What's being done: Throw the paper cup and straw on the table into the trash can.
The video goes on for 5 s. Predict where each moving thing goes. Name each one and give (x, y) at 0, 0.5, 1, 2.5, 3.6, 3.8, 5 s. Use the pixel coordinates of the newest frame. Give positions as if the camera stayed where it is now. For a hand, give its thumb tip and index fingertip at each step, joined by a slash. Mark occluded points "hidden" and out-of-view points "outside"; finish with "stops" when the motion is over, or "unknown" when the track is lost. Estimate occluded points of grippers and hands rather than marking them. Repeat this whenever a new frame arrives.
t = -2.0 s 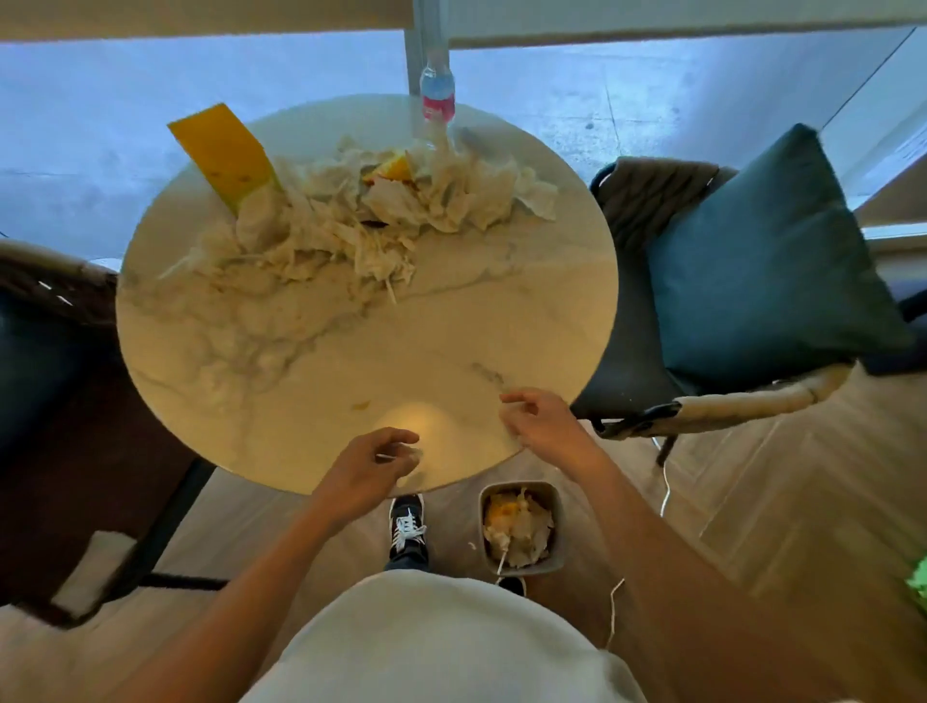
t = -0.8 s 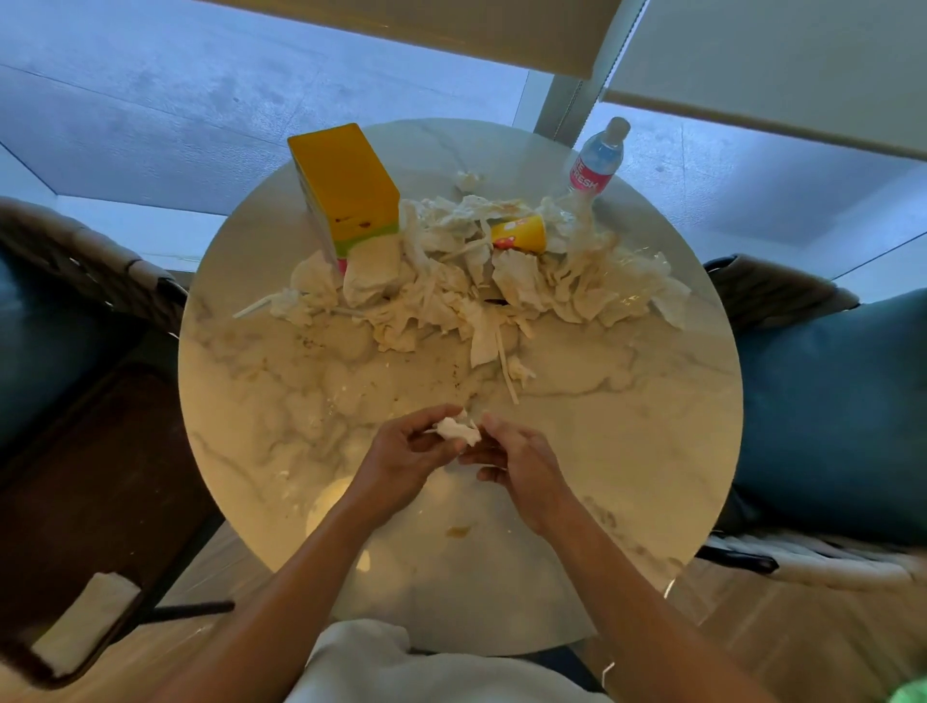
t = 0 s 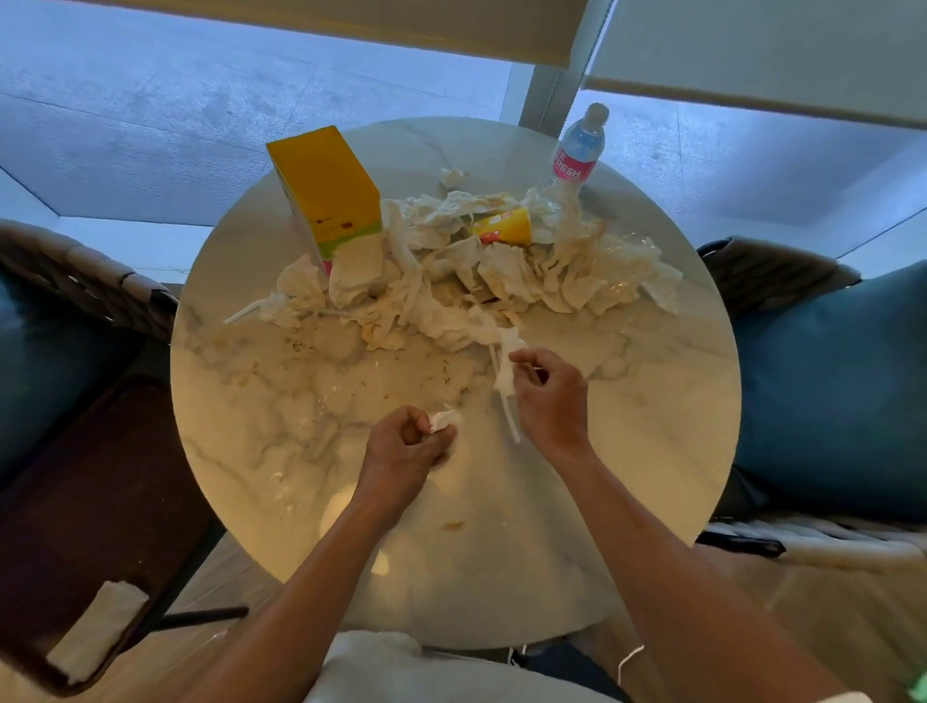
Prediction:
small crumpled white tissue: (443, 420) (570, 515) (683, 674) hidden hidden hidden hidden
long crumpled white tissue: (507, 359) (676, 524) (717, 669) hidden hidden hidden hidden
small crumpled white tissue: (509, 364) (509, 364) (509, 364) (509, 364) (509, 364) (506, 358) (417, 462)
ragged white tissue: (455, 328) (455, 328) (455, 328) (455, 328) (455, 328) (455, 328) (466, 346)
left hand: (449, 432)/(428, 437) (564, 533)/(559, 533) (675, 688)/(694, 681) outside (443, 529)/(456, 515) (417, 481)/(428, 468) (404, 471)/(401, 469)
right hand: (519, 364)/(510, 352) (687, 554)/(694, 545) (710, 676)/(717, 671) (662, 699)/(652, 676) (518, 394)/(524, 365) (503, 369)/(509, 349) (467, 379)/(460, 383)

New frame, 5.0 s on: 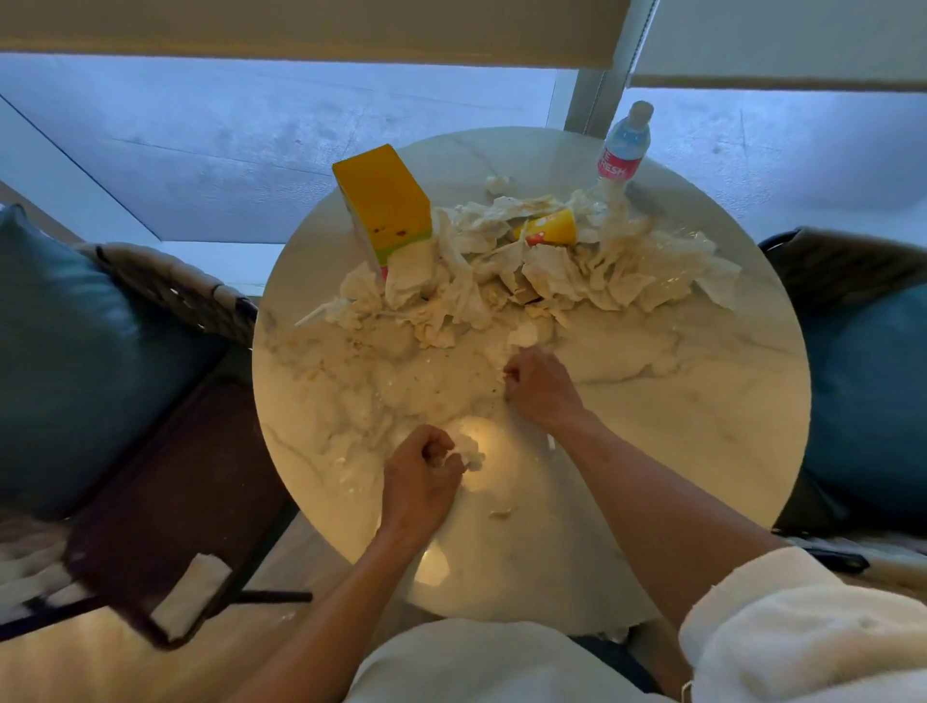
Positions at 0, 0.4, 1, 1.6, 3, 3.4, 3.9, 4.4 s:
small crumpled white tissue: (466, 451) (553, 506) outside (680, 681) hidden hidden hidden hidden
ragged white tissue: (514, 344) (592, 455) outside (678, 671) hidden hidden hidden hidden
left hand: (454, 459)/(452, 456) (544, 524)/(536, 527) outside outside/(678, 687) outside (662, 675)/(662, 651) (516, 492)/(524, 479) (417, 339)/(430, 322)
right hand: (515, 375)/(508, 379) (603, 496)/(599, 488) outside (681, 690)/(674, 680) outside (767, 650)/(747, 618) (613, 493)/(605, 479) (483, 376)/(474, 360)

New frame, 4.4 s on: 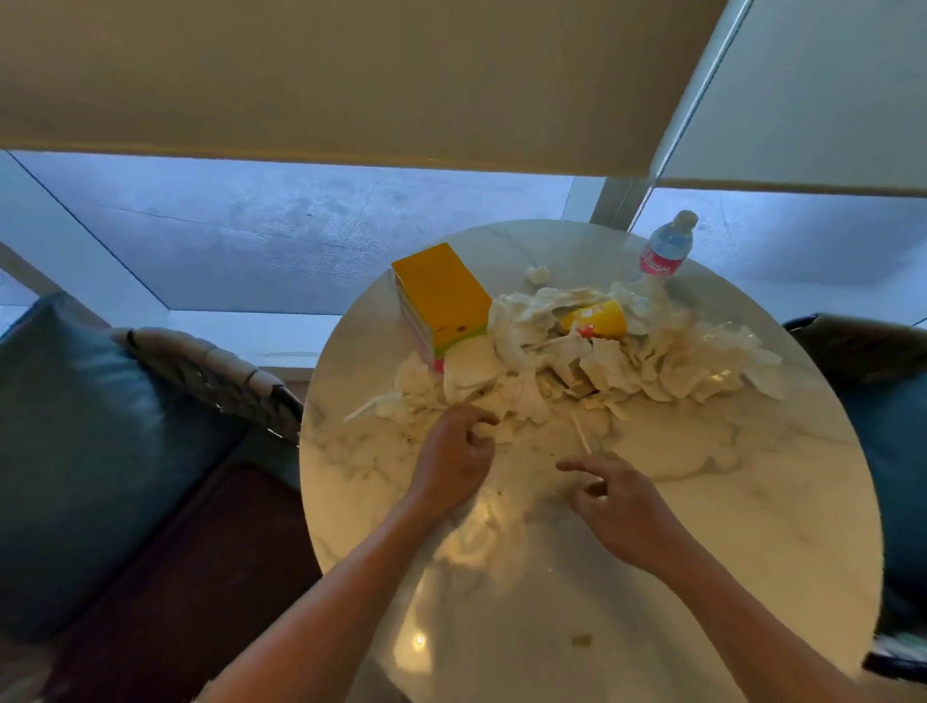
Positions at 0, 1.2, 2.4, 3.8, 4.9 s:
folded white tissue wad: (471, 367) (535, 438) (526, 456) outside hidden
crumpled white tissue: (417, 378) (413, 381) (438, 402) outside hidden
left hand: (486, 441)/(498, 423) (419, 391)/(412, 367) (435, 417)/(429, 403) outside outside
right hand: (564, 486)/(551, 466) (525, 437)/(520, 431) (538, 467)/(524, 455) outside outside

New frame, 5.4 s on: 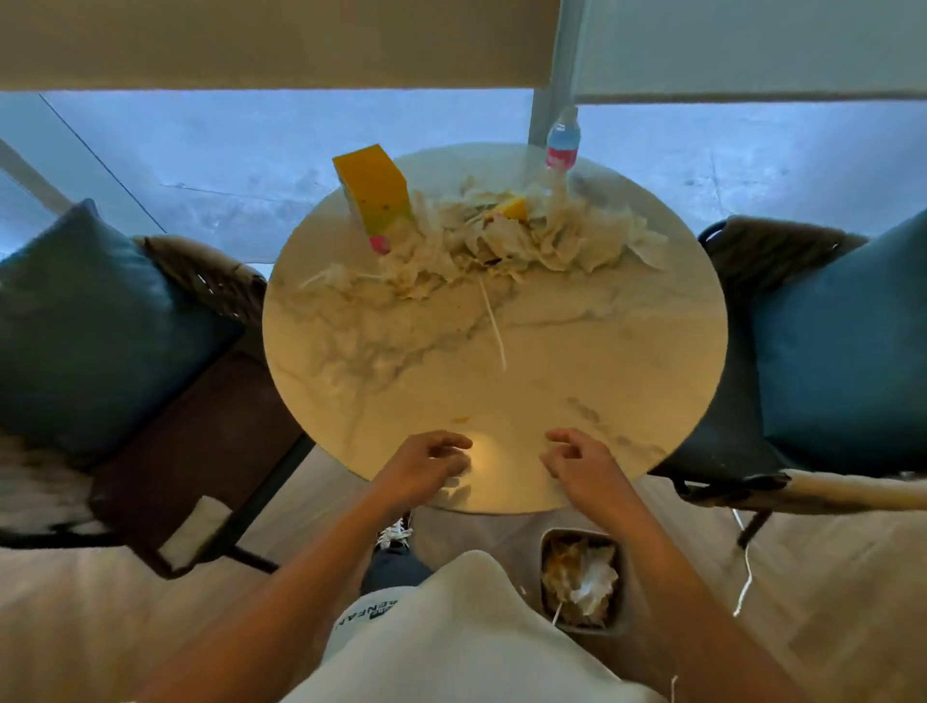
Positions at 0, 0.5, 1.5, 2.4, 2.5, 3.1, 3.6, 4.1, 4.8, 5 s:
small white tissue scrap: (335, 275) (335, 275) (349, 293) (633, 573) (639, 590) hidden hidden hidden hidden hidden
tiny white tissue scrap: hidden hidden (416, 319) (675, 638) (677, 653) (639, 621) hidden hidden hidden hidden
bent white straw: (314, 278) (314, 278) (314, 278) (314, 278) (314, 278) (314, 278) (314, 278) (314, 278) (426, 325) (425, 327)
left hand: (467, 458)/(473, 448) (329, 311)/(338, 303) (347, 306)/(362, 300) (604, 578)/(624, 584) (625, 604)/(639, 606) (600, 585)/(600, 571) (590, 594)/(593, 586) (512, 452)/(517, 449) (385, 343)/(399, 333) (382, 343)/(399, 332)
right hand: (542, 452)/(541, 435) (407, 328)/(410, 323) (411, 329)/(415, 328) (668, 646)/(671, 640) (671, 658)/(674, 651) (642, 624)/(637, 617) (637, 598)/(632, 595) (577, 449)/(576, 444) (505, 350)/(510, 354) (508, 347)/(514, 348)

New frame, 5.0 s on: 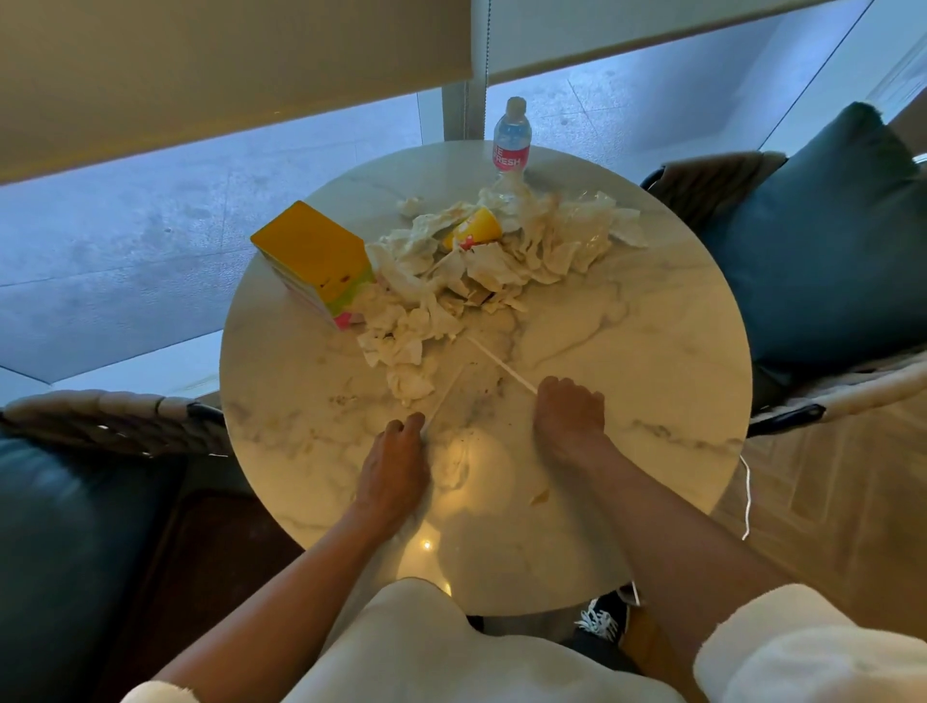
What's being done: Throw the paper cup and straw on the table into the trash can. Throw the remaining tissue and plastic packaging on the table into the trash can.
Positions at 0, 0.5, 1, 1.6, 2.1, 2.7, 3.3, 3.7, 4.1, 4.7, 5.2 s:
straight white straw: (505, 367) (651, 413) (805, 559) (703, 550) (690, 557) hidden hidden hidden hidden hidden hidden
bent white straw: (442, 399) (505, 432) (726, 547) (686, 549) (661, 527) (650, 537) stops
rounded white tissue piece: (411, 383) (411, 383) (411, 383) (411, 383) (411, 383) (411, 383) (411, 383) (411, 383) (405, 379) (477, 425) (597, 456)
flat white tissue piece: hidden hidden hidden hidden hidden hidden (398, 347) (398, 347) (398, 347) (401, 327) (534, 449)
left hand: (416, 446)/(425, 422) (506, 469)/(512, 466) (749, 581)/(747, 594) (699, 559)/(694, 564) (688, 546)/(680, 555) (711, 594)/(712, 599) (527, 504)/(533, 500) (382, 402)/(382, 397) (377, 369)/(375, 355) (417, 344)/(419, 347) (519, 440)/(516, 449)
right hand: (552, 393)/(551, 387) (660, 488)/(669, 494) (800, 626)/(811, 621) (706, 588)/(705, 586) (720, 597)/(717, 600) (744, 565)/(733, 558) (605, 459)/(598, 455) (447, 416)/(445, 400) (417, 374)/(424, 374) (493, 439)/(488, 436) (609, 475)/(616, 467)

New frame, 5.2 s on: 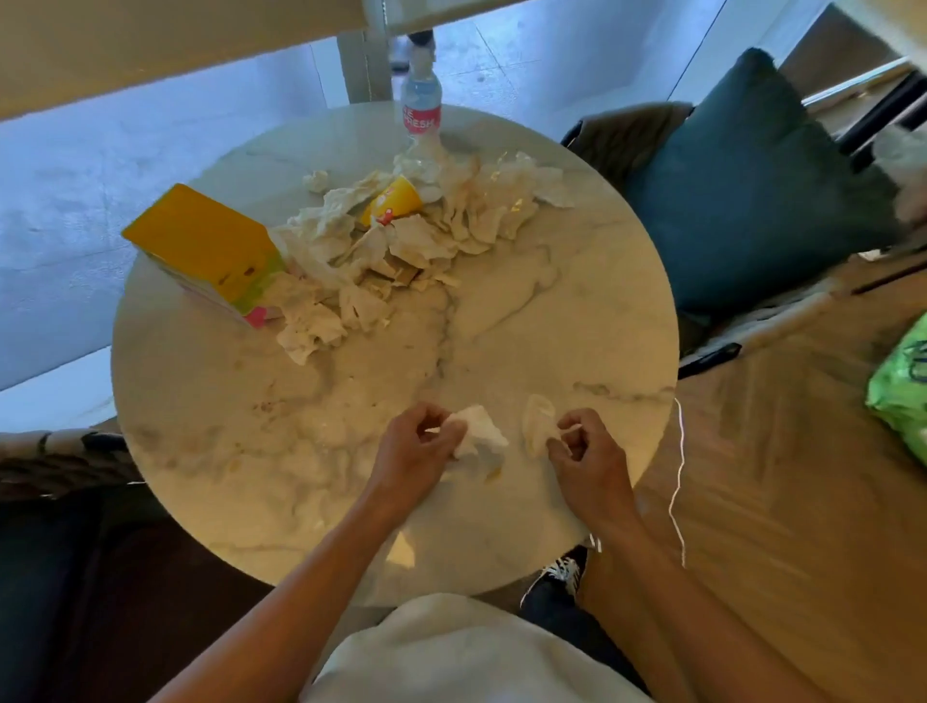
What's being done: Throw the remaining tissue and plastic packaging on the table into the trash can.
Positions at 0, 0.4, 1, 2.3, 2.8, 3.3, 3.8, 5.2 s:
rounded white tissue piece: (539, 425) (703, 471) (694, 512) hidden hidden hidden hidden hidden
flat white tissue piece: (475, 429) (639, 504) (678, 523) hidden hidden hidden hidden hidden
small white tissue piece: (300, 341) (300, 341) (300, 341) (300, 341) (300, 341) (300, 341) (297, 353) (465, 434)
crumpled white tissue piece: (362, 306) (362, 306) (362, 306) (362, 306) (362, 306) (362, 306) (354, 311) (539, 390)
left hand: (459, 422)/(457, 433) (611, 505)/(621, 506) (674, 538)/(662, 515) (678, 522)/(682, 509) (515, 487)/(517, 472) (308, 389)/(310, 367) (272, 369)/(295, 359) (457, 437)/(471, 419)
right hand: (552, 441)/(557, 433) (710, 490)/(701, 479) (698, 515)/(694, 526) (690, 487)/(674, 478) (606, 428)/(592, 414) (408, 370)/(399, 348) (335, 295)/(330, 287) (537, 387)/(554, 362)

